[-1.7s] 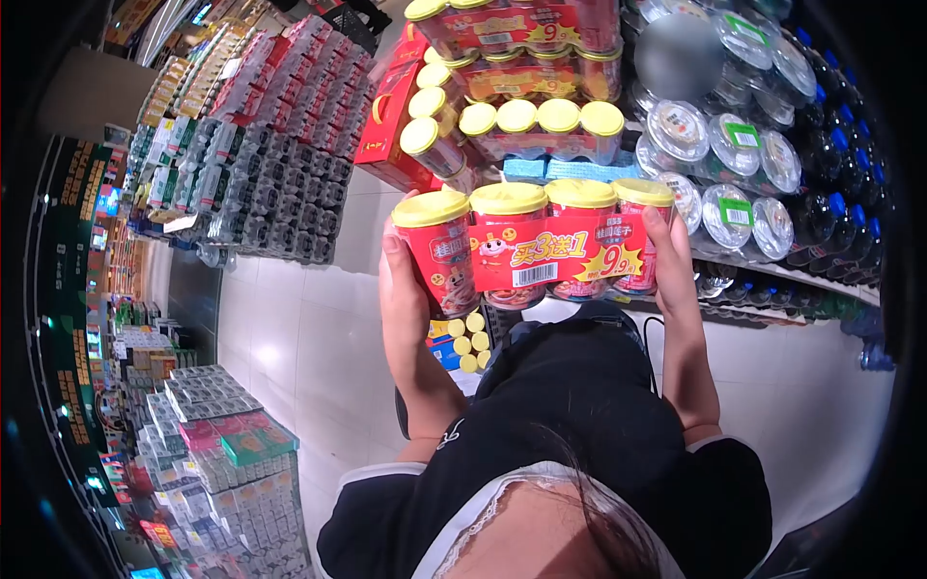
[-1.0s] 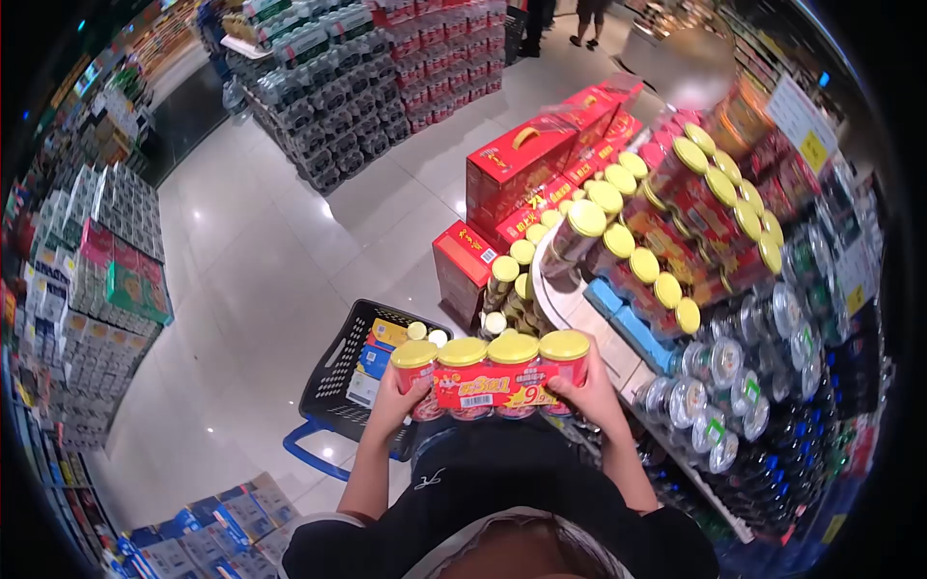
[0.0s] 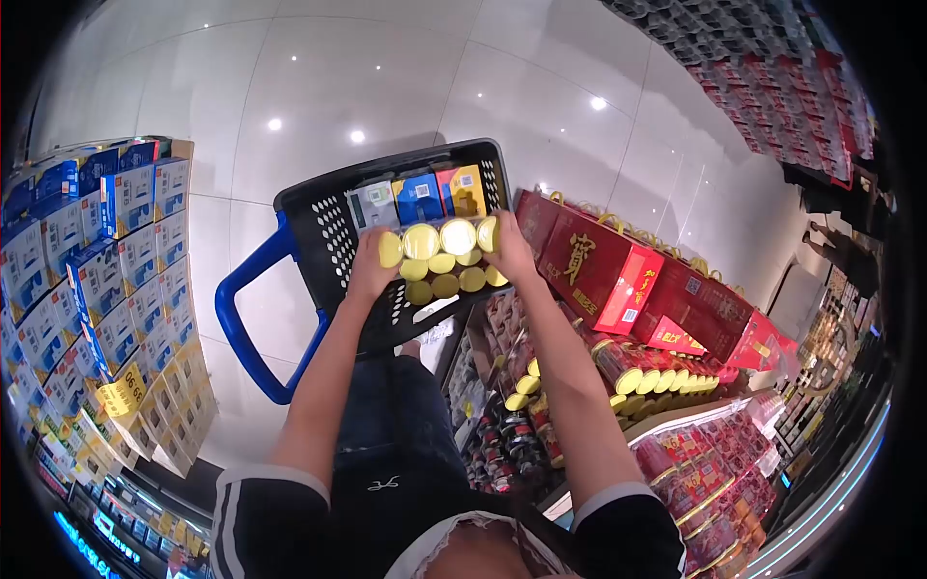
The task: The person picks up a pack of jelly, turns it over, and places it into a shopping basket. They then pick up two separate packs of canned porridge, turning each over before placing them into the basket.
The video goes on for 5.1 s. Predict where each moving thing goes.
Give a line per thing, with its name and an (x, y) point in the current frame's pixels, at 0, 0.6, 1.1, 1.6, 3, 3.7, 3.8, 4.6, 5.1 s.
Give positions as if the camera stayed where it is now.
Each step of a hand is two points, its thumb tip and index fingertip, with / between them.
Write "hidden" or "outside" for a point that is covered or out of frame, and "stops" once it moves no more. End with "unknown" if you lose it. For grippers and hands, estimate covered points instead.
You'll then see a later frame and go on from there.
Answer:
red four-can porridge pack with yellow lids: hidden hidden hidden (677, 557) outside outside outside outside outside
left hand: (399, 261)/(386, 231) (424, 252)/(416, 226) (394, 270)/(389, 266) (598, 502)/(603, 491) outside outside outside outside outside
right hand: (485, 252)/(496, 215) (497, 234)/(496, 211) (459, 388)/(465, 370) (536, 502)/(550, 486) outside outside outside outside outside

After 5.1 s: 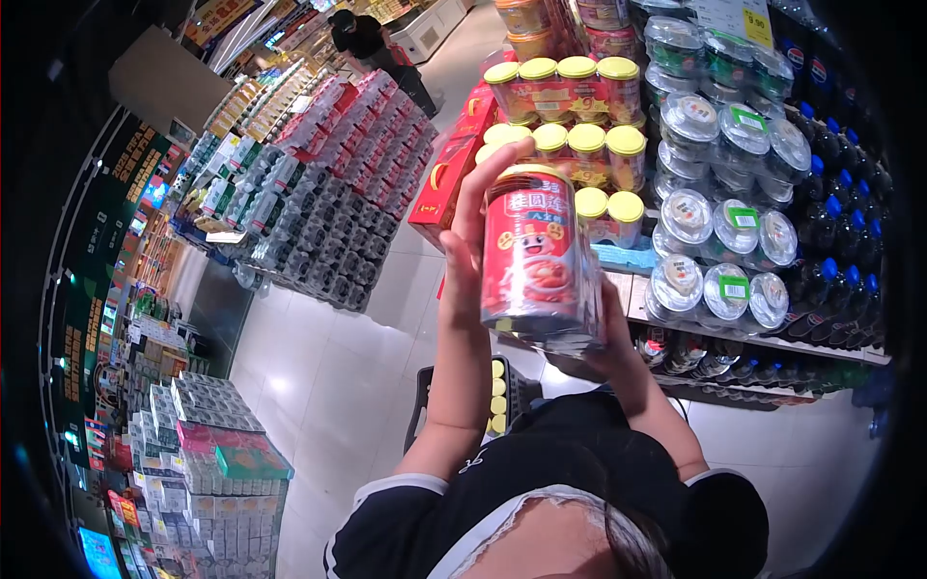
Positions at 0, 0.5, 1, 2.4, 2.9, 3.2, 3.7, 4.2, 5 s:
red four-can porridge pack with yellow lids: (539, 261) (614, 351) (641, 369) (488, 425) (411, 409) (440, 403) (444, 399) stops
left hand: (438, 242)/(505, 148) (670, 287)/(672, 274) (712, 327)/(712, 306) (459, 433)/(460, 429) (420, 434)/(404, 434) (453, 427)/(435, 422) (464, 419)/(446, 419) (474, 421)/(458, 418) (500, 342)/(486, 322)
right hand: (601, 273)/(564, 273) (545, 372)/(526, 386) (558, 382)/(537, 406) (516, 384)/(525, 381) (422, 387)/(409, 377) (444, 375)/(435, 376) (456, 381)/(444, 378) (554, 440)/(555, 434) (600, 82)/(596, 41)

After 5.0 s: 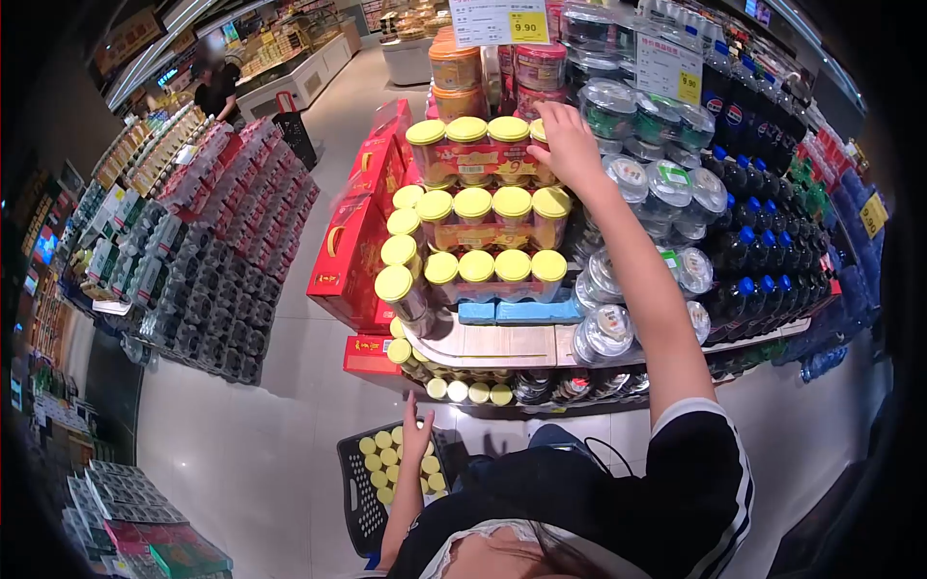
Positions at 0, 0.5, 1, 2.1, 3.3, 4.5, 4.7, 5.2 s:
red four-can porridge pack with yellow lids: (485, 152) (478, 153) (435, 203) (541, 362) (528, 367) (564, 407) (532, 416) (418, 487)
left hand: (432, 412)/(411, 394) (445, 394)/(418, 370) (421, 288)/(354, 275) (459, 390)/(449, 356) (463, 389)/(447, 359) (590, 348)/(562, 349) (517, 375)/(520, 364) (365, 524)/(387, 507)
right hand: (535, 146)/(540, 105) (532, 164)/(535, 122) (495, 227)/(493, 196) (648, 313)/(613, 275) (614, 313)/(587, 297) (510, 435)/(504, 468) (485, 442)/(478, 478) (425, 416)/(430, 427)

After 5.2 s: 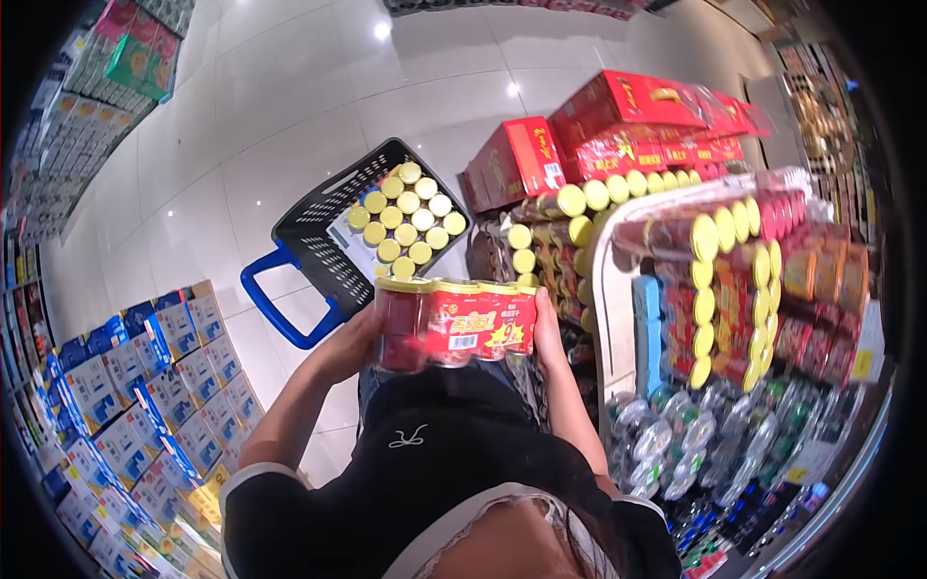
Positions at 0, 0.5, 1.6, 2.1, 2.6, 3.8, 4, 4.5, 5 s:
red four-can porridge pack with yellow lids: (455, 323) (372, 186) (370, 177) stops
red four-can porridge pack with yellow lids: (687, 321) (687, 321) (687, 321) (687, 321) (689, 316) (715, 351) (678, 319) (672, 450) (641, 479)
left hand: (383, 304)/(409, 299) (347, 218)/(339, 207) (366, 220)/(365, 221) (453, 272)/(453, 264) (545, 364)/(547, 357) (668, 316)/(665, 279) (659, 289)/(663, 290) (660, 424)/(684, 369) (676, 468)/(675, 439)
right hand: (542, 289)/(520, 290) (399, 165)/(408, 147) (462, 263)/(468, 252) (507, 324)/(511, 311) (683, 369)/(722, 365) (711, 397)/(745, 405) (692, 423)/(732, 435) (675, 554)/(704, 547) (636, 571)/(665, 530)

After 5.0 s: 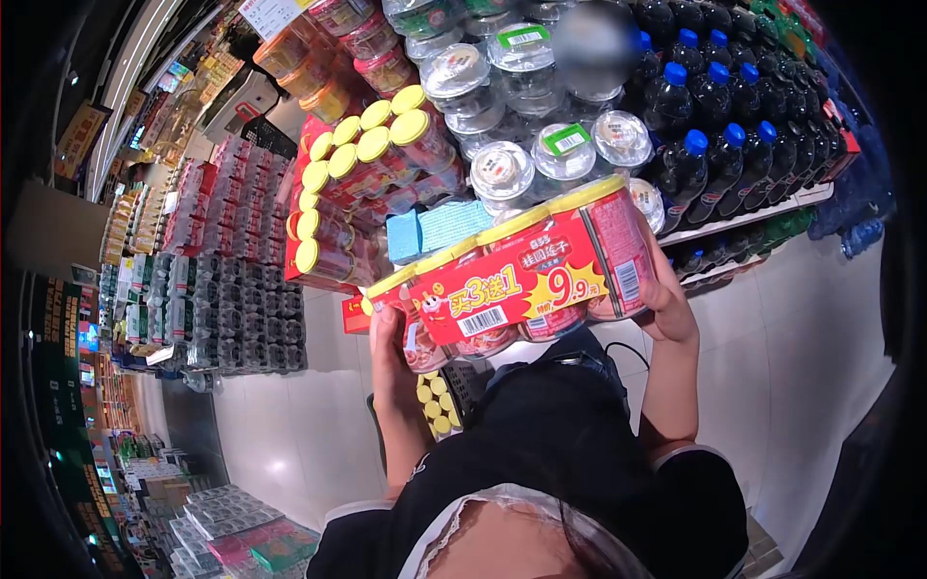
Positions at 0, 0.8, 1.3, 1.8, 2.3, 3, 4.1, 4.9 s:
red four-can porridge pack with yellow lids: (510, 281) (530, 295) (534, 288) (599, 233) (669, 285) (621, 253) (428, 430) (419, 454)
left hand: (380, 310)/(399, 285) (417, 328)/(410, 302) (439, 325)/(416, 296) (604, 243)/(546, 148) (702, 268)/(703, 190) (597, 246)/(593, 165) (415, 449)/(425, 444) (405, 459)/(412, 457)
right hand: (649, 291)/(616, 200) (647, 269)/(613, 219) (619, 261)/(609, 214) (576, 270)/(526, 290) (568, 320)/(531, 359) (565, 292)/(527, 316) (454, 409)/(453, 385) (449, 451)/(438, 433)

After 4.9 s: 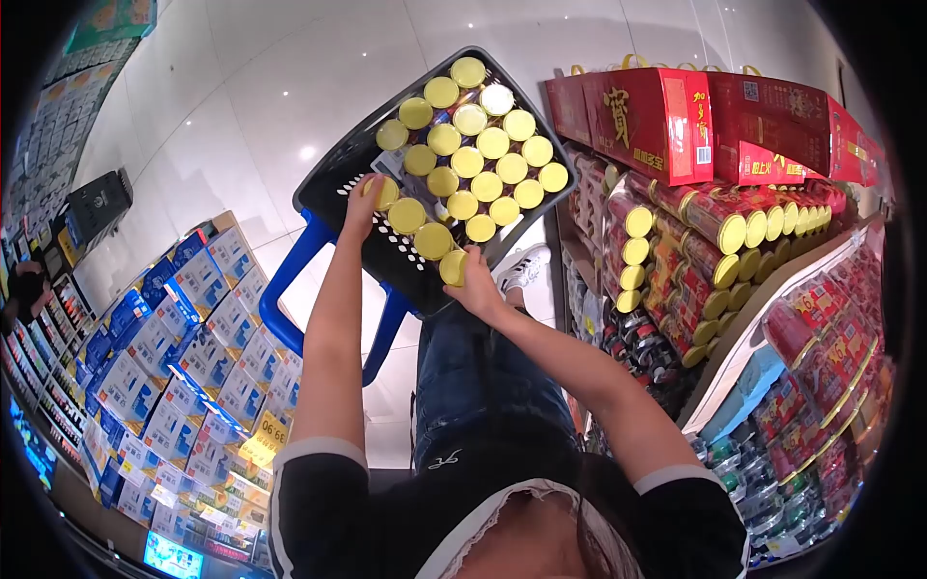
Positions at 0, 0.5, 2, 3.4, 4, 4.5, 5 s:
red four-can porridge pack with yellow lids: (420, 232) (431, 210) (491, 370) hidden hidden hidden hidden
red four-can porridge pack with yellow lids: (833, 373) (833, 373) (813, 390) (659, 495) (631, 489) (624, 486) (619, 484)
left hand: (381, 175)/(388, 178) (407, 178)/(396, 164) (630, 337)/(631, 312) outside outside outside/(690, 570) (648, 578)/(679, 565)
right hand: (448, 287)/(469, 253) (450, 266)/(452, 241) (778, 462)/(799, 476) (670, 528)/(672, 522) (650, 528)/(651, 521) (646, 530)/(652, 514) (652, 521)/(655, 510)

